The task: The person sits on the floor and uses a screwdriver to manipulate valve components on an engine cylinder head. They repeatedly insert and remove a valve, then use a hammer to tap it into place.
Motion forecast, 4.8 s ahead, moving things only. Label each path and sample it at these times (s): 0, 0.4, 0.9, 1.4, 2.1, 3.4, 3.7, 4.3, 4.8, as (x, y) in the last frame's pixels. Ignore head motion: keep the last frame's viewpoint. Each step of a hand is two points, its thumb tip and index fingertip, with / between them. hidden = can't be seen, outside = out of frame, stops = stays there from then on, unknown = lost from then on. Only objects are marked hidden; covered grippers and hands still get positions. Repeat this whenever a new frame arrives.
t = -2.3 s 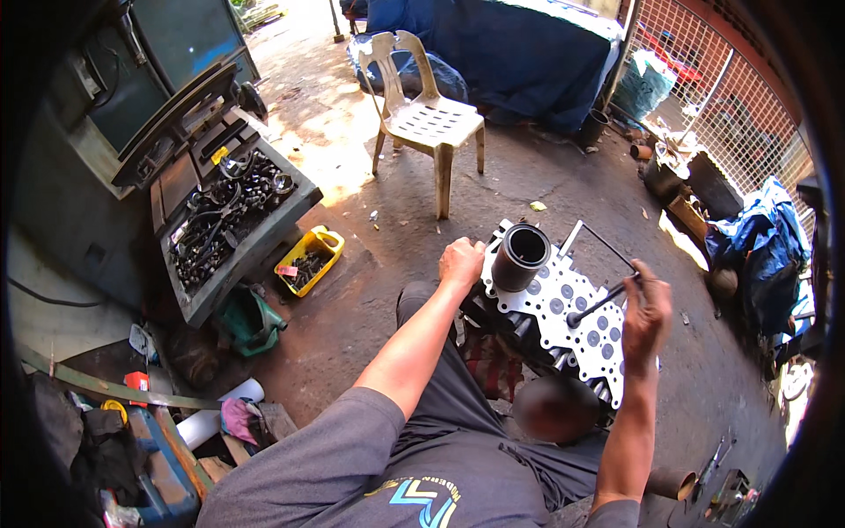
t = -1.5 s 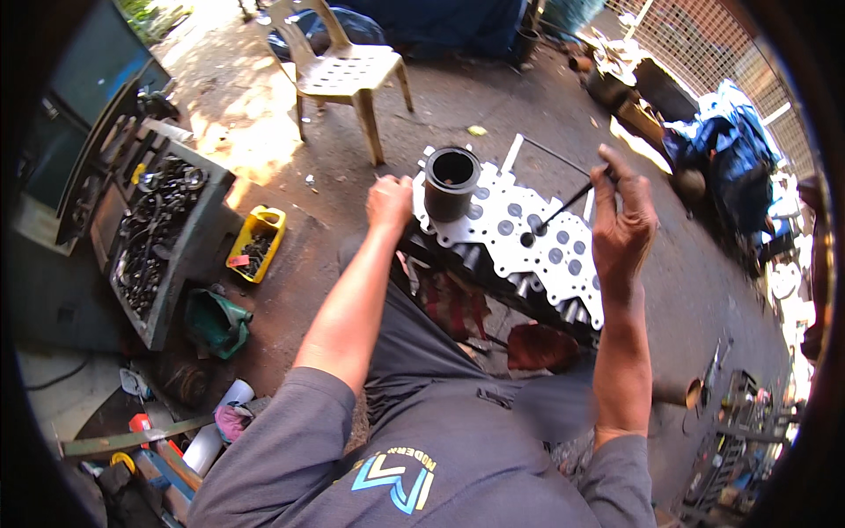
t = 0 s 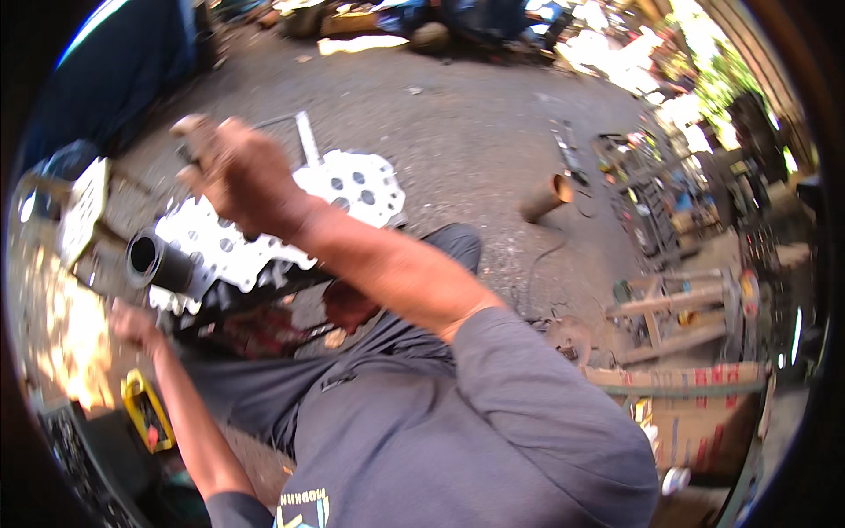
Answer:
black valve lapping stick with suction cup: (189, 156) (225, 213) (218, 221) (237, 204) (214, 202) (233, 216) (228, 205) stops
left hand: (121, 299)/(112, 291) (126, 298)/(125, 247) (144, 195)/(158, 172) (146, 144)/(168, 131) (128, 143)/(153, 124) (258, 369)/(252, 362) (260, 369)/(254, 362) (299, 434)/(268, 422) (276, 412)/(271, 413)
right hand: (199, 178)/(199, 145) (222, 188)/(225, 180) (153, 255)/(144, 182) (169, 205)/(183, 125) (175, 214)/(185, 143) (197, 171)/(191, 175) (278, 175)/(277, 159) (311, 175)/(305, 177) (317, 177)/(309, 178)

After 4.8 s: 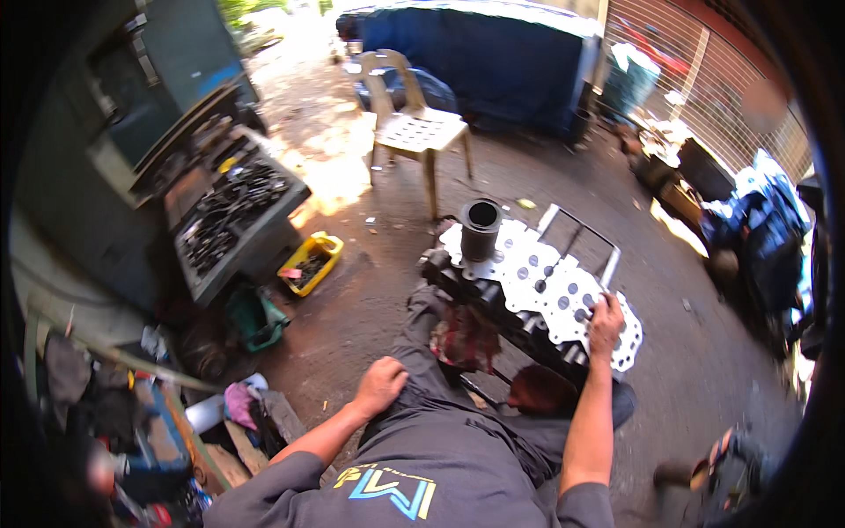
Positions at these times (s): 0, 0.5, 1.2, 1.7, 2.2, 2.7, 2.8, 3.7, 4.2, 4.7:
left hand: (404, 378)/(399, 374) (378, 390)/(377, 392) (377, 384)/(374, 381) (437, 362)/(436, 354) (376, 385)/(375, 376) (356, 395)/(355, 385) (354, 394)/(354, 385) (360, 398)/(360, 392) (361, 408)/(361, 403) (366, 411)/(369, 407)
right hand: (600, 299)/(595, 295) (591, 296)/(590, 296) (587, 293)/(587, 292) (582, 290)/(583, 294) (589, 297)/(588, 297) stops

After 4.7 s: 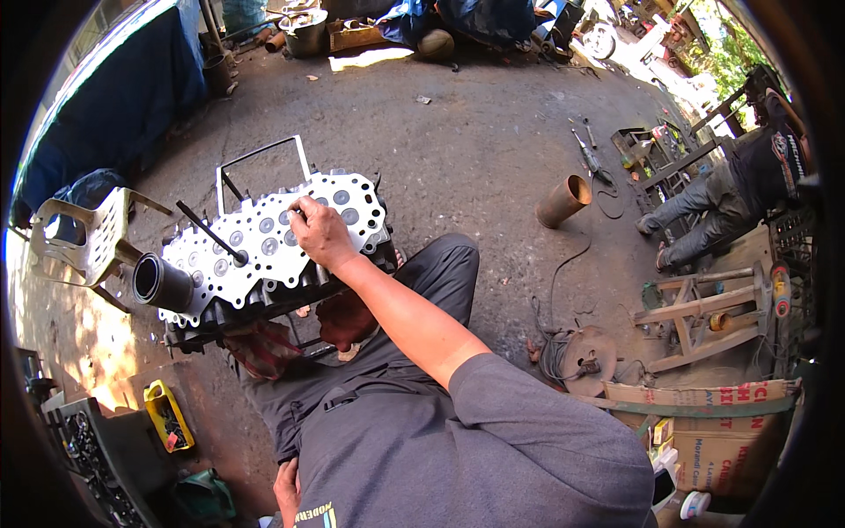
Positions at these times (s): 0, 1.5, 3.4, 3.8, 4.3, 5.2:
cigarette: hidden (377, 334) (346, 333) (346, 337) hidden hidden
left hand: (297, 469)/(295, 462) (359, 339)/(363, 338) (330, 342)/(334, 341) (331, 346)/(333, 343) (330, 353)/(336, 344) (342, 351)/(344, 346)
right hand: (292, 215)/(294, 214) (494, 287)/(515, 293) unknown

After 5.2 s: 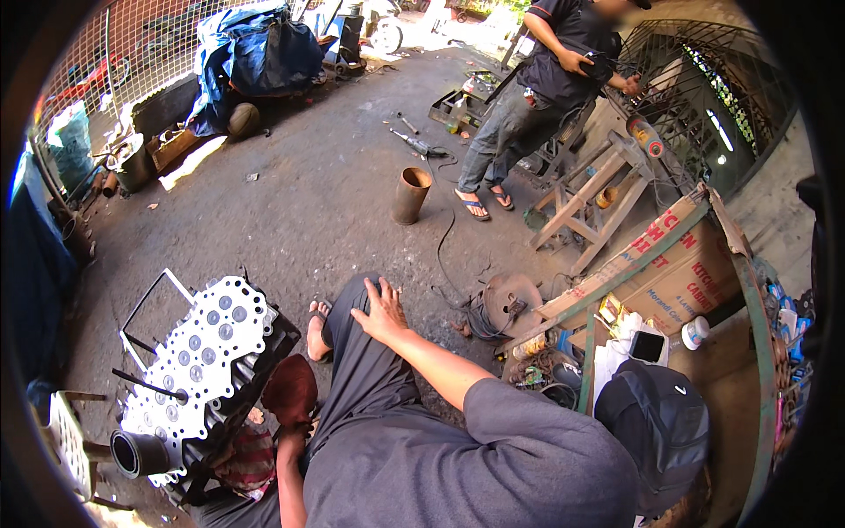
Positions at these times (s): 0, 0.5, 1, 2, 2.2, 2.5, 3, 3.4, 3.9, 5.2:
left hand: (308, 428)/(308, 423) (307, 422)/(309, 421) (307, 418)/(306, 419) (303, 414)/(302, 423) stops
right hand: (356, 311)/(373, 278) (469, 206)/(488, 202) (519, 179)/(526, 182) (552, 169)/(552, 172) (551, 175)/(549, 179) (531, 191)/(531, 194) (383, 348)/(400, 335) (381, 352)/(394, 343) stops

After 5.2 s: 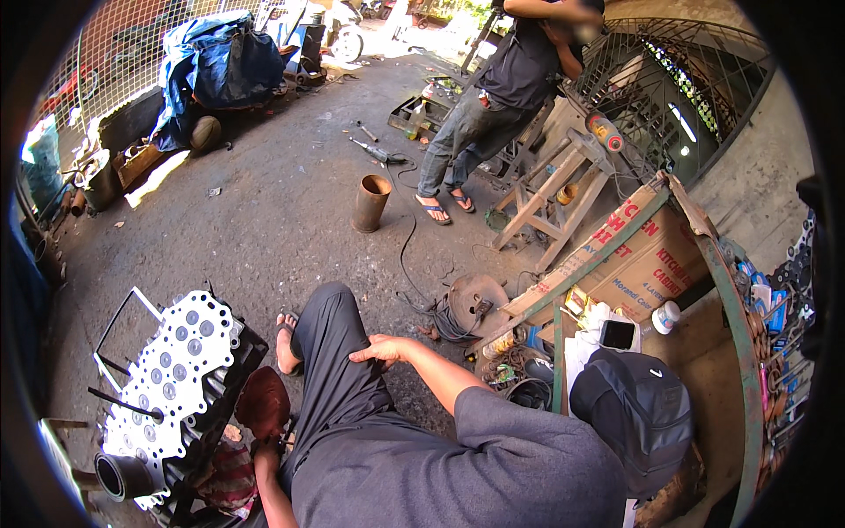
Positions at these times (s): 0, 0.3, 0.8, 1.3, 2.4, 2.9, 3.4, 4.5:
left hand: (276, 431)/(278, 435) (275, 431)/(277, 436) (276, 432)/(281, 438) (275, 430)/(280, 440) (299, 436)/(295, 436) (299, 433)/(293, 433) (307, 437)/(303, 437) (303, 436)/(300, 435)
right hand: (349, 358)/(360, 349) (349, 358)/(360, 349) (350, 357)/(362, 347) (350, 358)/(366, 347) (507, 239)/(529, 224) (683, 209)/(699, 206) (756, 310)/(758, 314) (748, 296)/(757, 309)

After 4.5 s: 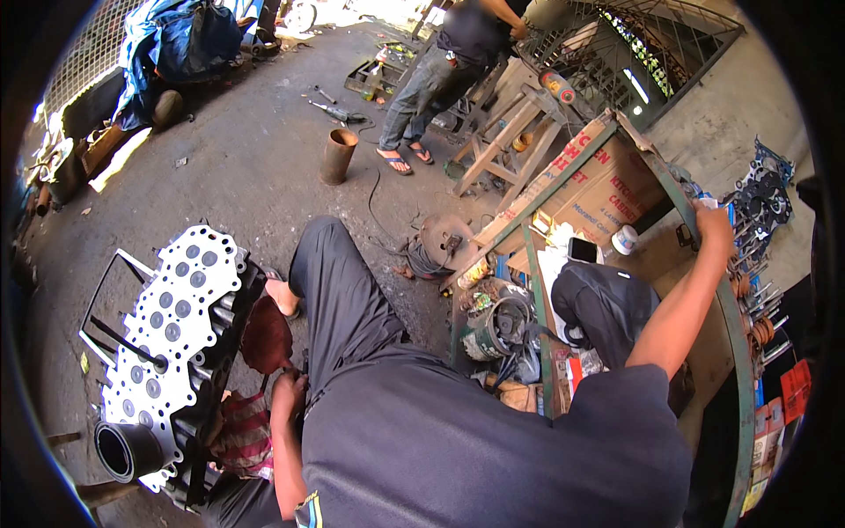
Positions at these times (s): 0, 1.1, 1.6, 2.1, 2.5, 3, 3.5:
small pink lighter: hidden hidden (335, 227) (334, 254) (319, 235) (313, 216) hidden
left hand: (305, 377)/(300, 378) (293, 392)/(291, 399) (290, 402)/(283, 405) (287, 396)/(285, 402) (287, 398)/(283, 402) (289, 394)/(286, 399) (280, 394)/(279, 396)
right hand: (696, 202)/(707, 216) (362, 258)/(366, 266) (331, 231)/(335, 219) (335, 257)/(333, 243) (316, 237)/(323, 215) (315, 214)/(314, 210) (317, 239)/(319, 220)

